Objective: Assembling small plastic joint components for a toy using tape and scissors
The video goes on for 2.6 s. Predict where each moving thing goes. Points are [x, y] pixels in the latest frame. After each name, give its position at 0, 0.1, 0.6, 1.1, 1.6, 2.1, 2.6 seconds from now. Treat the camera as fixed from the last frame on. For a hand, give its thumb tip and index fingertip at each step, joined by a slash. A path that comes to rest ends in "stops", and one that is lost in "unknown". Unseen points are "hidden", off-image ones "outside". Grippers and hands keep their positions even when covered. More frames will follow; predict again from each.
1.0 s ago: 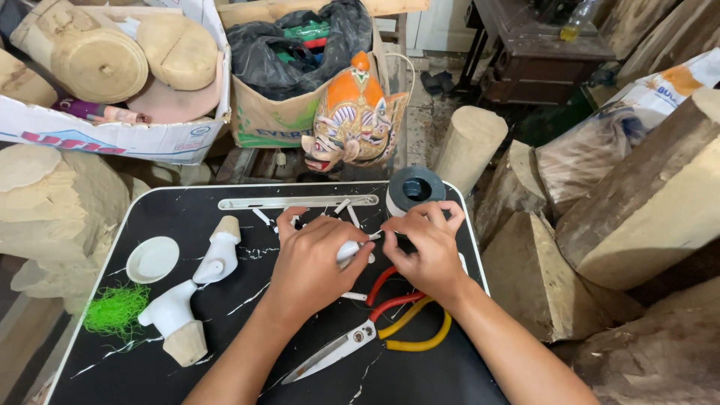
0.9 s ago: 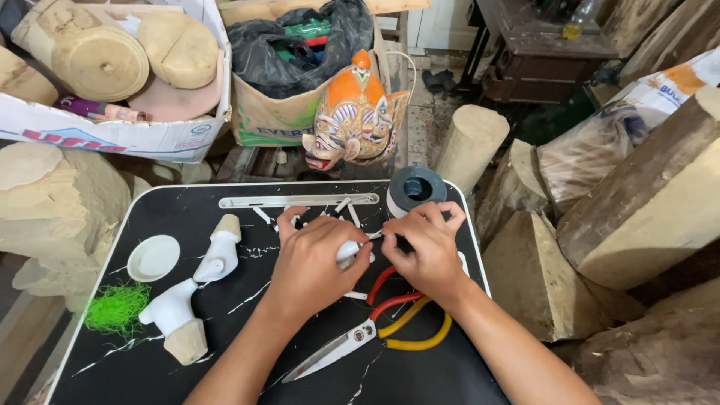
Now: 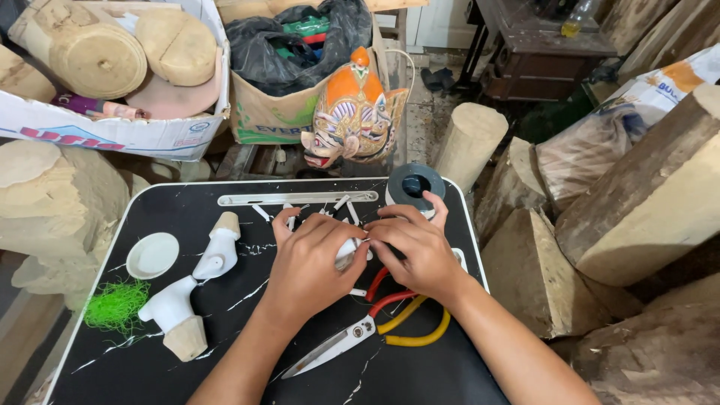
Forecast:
small white plastic joint piece: [345, 250] [346, 251] [346, 254] [345, 250] [346, 252] [332, 253] [317, 254]
thin white pin: [366, 240] [366, 240] [370, 240] [370, 235] [367, 243] [358, 244] [347, 243]
left hand: [361, 243]/[361, 240] [361, 243]/[361, 241] [365, 249]/[366, 247] [363, 243]/[365, 241] [364, 247]/[365, 239] [351, 249]/[356, 243] [341, 249]/[339, 243]

